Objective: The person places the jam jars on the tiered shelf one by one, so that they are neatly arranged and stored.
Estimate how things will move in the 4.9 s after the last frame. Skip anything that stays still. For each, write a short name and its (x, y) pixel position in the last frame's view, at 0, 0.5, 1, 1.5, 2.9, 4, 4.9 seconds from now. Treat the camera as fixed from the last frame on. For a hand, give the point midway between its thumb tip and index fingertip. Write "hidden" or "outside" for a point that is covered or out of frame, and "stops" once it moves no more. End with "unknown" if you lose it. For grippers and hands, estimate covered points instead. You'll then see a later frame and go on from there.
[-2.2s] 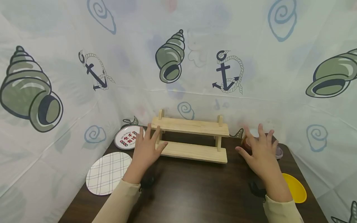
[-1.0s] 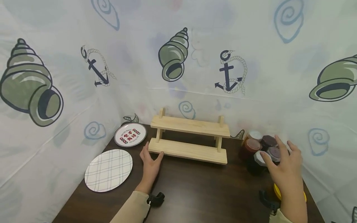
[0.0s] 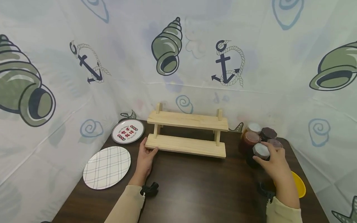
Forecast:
dark jam jar with white lid: (258, 155) (257, 155) (254, 155) (253, 154) (229, 135) (181, 115) (170, 112)
right hand: (254, 149) (253, 150) (249, 151) (249, 151) (227, 132) (178, 112) (166, 109)

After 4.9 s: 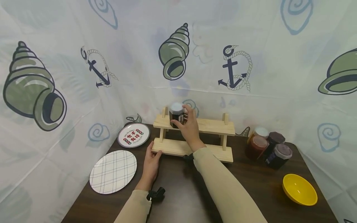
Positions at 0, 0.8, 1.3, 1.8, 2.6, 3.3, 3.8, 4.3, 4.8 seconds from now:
right hand: (173, 113) (172, 114) (173, 113) (171, 114) (173, 113) (170, 117) (171, 117) (189, 121) (220, 124)

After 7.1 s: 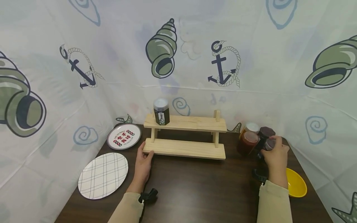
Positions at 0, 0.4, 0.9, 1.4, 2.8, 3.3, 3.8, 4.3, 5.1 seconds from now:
dark jam jar with purple lid and label: (268, 149) (269, 149) (271, 147) (280, 138) (213, 132) (198, 123) (189, 119) (186, 115) (184, 113)
right hand: (262, 144) (264, 144) (267, 141) (272, 132) (206, 128) (191, 119) (183, 116) (180, 115) (182, 113)

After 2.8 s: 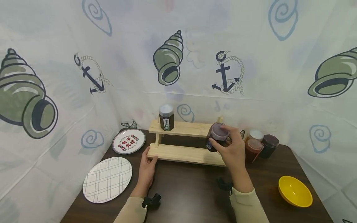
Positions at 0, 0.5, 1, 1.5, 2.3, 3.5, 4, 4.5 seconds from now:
dark jam jar with purple lid and label: (217, 137) (203, 128) (194, 124) (190, 120) stops
right hand: (211, 133) (196, 124) (188, 121) (184, 120) (186, 118) (191, 121) (217, 126) (244, 133)

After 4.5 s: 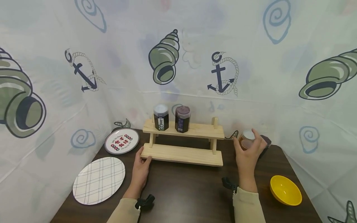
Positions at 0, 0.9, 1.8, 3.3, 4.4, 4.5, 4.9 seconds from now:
red jam jar: (245, 149) (246, 150) (245, 150) (246, 147) (229, 132) (225, 130) (215, 126)
right hand: (239, 134) (241, 146) (239, 148) (244, 145) (227, 131) (222, 130) (211, 126)

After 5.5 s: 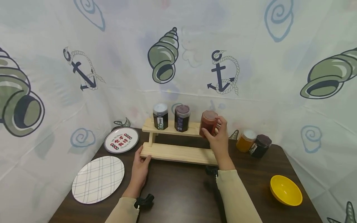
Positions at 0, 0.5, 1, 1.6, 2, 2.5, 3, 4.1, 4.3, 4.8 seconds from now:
right hand: (204, 122) (200, 121) (200, 122) (200, 122) (200, 122) (206, 124) (233, 130) (252, 142) (252, 143) (250, 145)

